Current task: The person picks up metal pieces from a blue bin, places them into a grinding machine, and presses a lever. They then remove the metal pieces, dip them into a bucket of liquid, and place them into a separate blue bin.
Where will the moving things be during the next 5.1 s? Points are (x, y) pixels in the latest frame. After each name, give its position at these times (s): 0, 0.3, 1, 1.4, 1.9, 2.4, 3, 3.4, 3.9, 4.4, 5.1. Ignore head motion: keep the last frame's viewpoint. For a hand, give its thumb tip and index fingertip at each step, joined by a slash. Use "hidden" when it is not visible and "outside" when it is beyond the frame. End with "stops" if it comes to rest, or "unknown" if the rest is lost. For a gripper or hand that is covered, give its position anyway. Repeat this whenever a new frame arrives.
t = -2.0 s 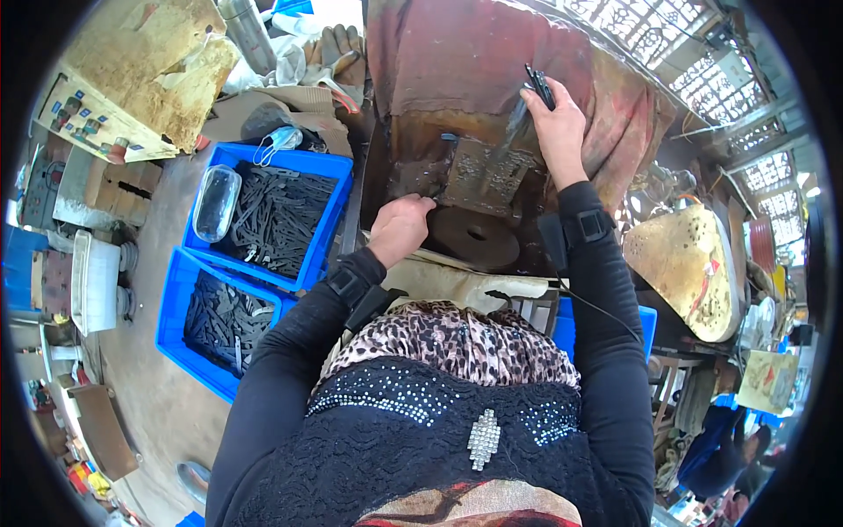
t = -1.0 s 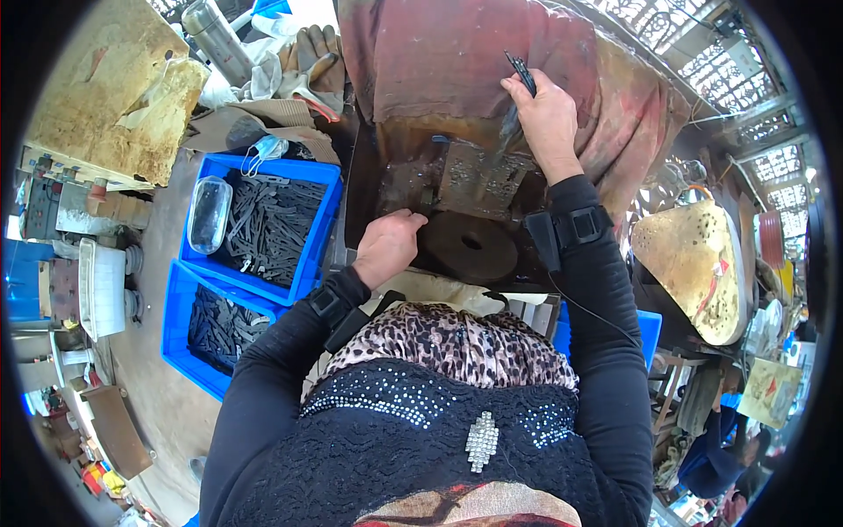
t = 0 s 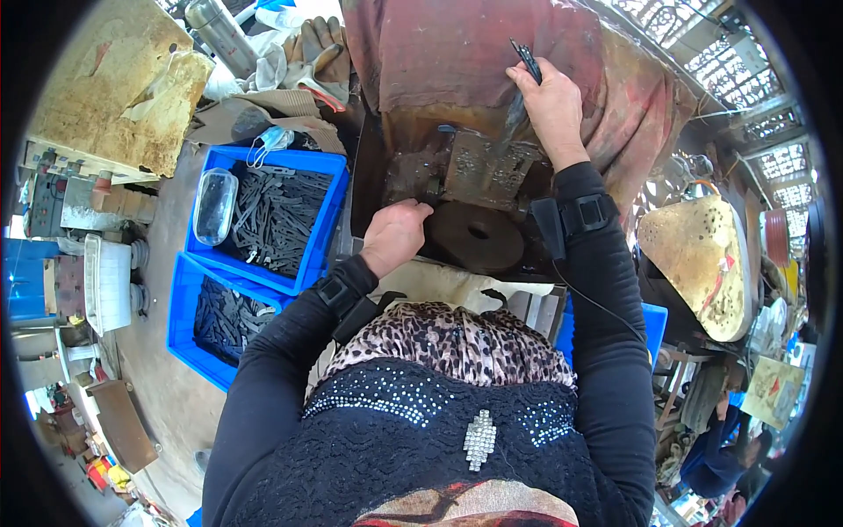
bunch of dark metal strips: (529, 63) (529, 60) (538, 67) (535, 73) (544, 68) (538, 65) (532, 37) (513, 39) stops
metal lever with hinged clamp plate: (504, 146) (502, 142) (511, 140) (506, 141) (517, 140) (518, 136) (517, 130) (515, 140) stops
left hand: (418, 220)/(428, 215) (421, 218)/(431, 213) (431, 214)/(439, 210) (433, 213)/(441, 210) (442, 222)/(451, 219) (436, 226)/(443, 223) (432, 218)/(441, 211) (435, 227)/(441, 221) stops
right hand: (512, 71)/(527, 71) (513, 69)/(526, 69) (523, 75)/(535, 75) (522, 78)/(533, 82) (529, 73)/(542, 77) (525, 70)/(539, 78) (521, 44)/(544, 51) (514, 43)/(526, 44) stops

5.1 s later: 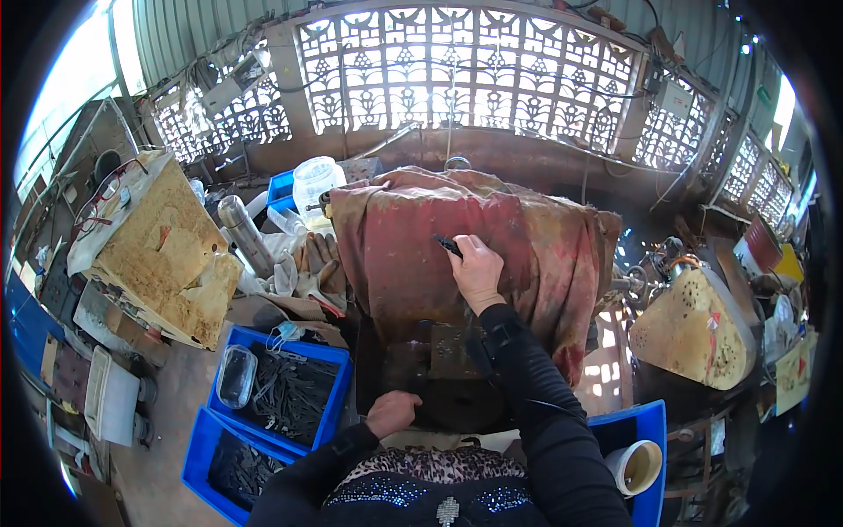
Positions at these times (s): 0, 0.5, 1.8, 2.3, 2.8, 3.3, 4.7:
bunch of dark metal strips: (450, 246) (451, 244) (457, 267) (444, 446) (437, 469) (495, 415) (469, 416)
metal lever with hinged clamp plate: (464, 335) (463, 334) (466, 348) (461, 415) (466, 429) (461, 448) (461, 448)
single dark metal strip: hidden hidden hidden (466, 382) (466, 382) (436, 361) hidden
right hand: (449, 249)/(458, 245) (452, 245)/(460, 244) (449, 271)/(465, 273) (455, 437)/(454, 433) (445, 462)/(447, 462) (485, 413)/(482, 409) (476, 405)/(466, 403)

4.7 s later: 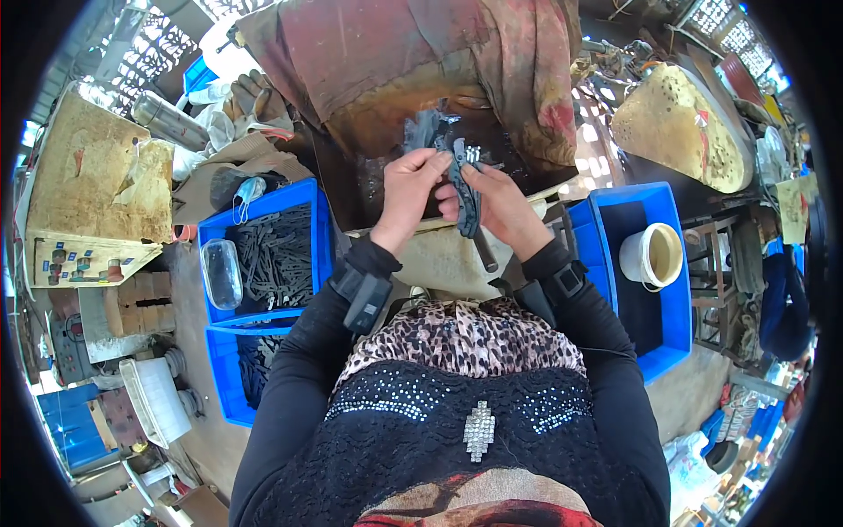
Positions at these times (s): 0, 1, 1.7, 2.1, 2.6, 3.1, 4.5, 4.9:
bunch of dark metal strips: (468, 188) (490, 273) (482, 270) (462, 87) (432, 25) (434, 21) (547, 173) (575, 186)
metal lever with hinged clamp plate: (473, 229) (469, 209) (465, 199) (447, 126) (442, 103) (447, 102) (359, 102) (359, 102)
left hand: (440, 159)/(447, 161) (416, 166)/(433, 158) (390, 178)/(400, 157) (395, 195)/(396, 179) (400, 198)/(399, 189) (406, 201)/(405, 194) (556, 174)/(556, 179) (572, 171)/(567, 165)
right hand: (471, 173)/(459, 174) (485, 289)/(482, 265) (491, 271)/(483, 256) (448, 101)/(455, 87) (421, 46)/(425, 42) (420, 42)/(426, 38) (549, 199)/(527, 173) (586, 212)/(575, 191)

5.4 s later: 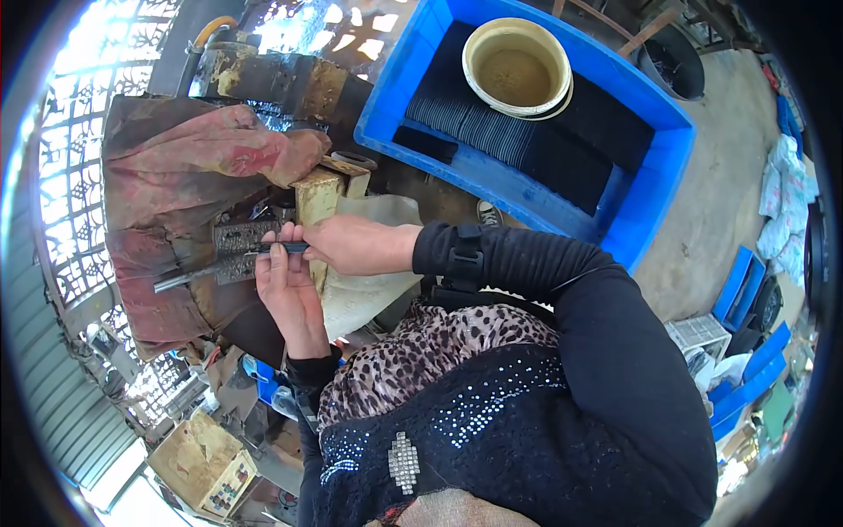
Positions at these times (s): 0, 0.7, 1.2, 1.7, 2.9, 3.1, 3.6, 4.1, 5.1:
bunch of dark metal strips: (285, 248) (292, 225) (326, 201) (476, 137) (413, 167) (414, 161) (430, 167) hidden hidden
left hand: (275, 249)/(273, 234) (290, 223)/(286, 211) (254, 261)/(254, 249) (258, 261)/(251, 252) (268, 253)/(263, 247) (268, 253)/(264, 247) (273, 251)/(268, 245) stops
right hand: (312, 261)/(320, 252) (293, 213)/(295, 195) (347, 222)/(353, 207) (484, 138)/(495, 135) (414, 184)/(415, 170) (414, 176)/(416, 160) (423, 177)/(434, 170) (430, 172)/(439, 174) (432, 176)/(431, 162)

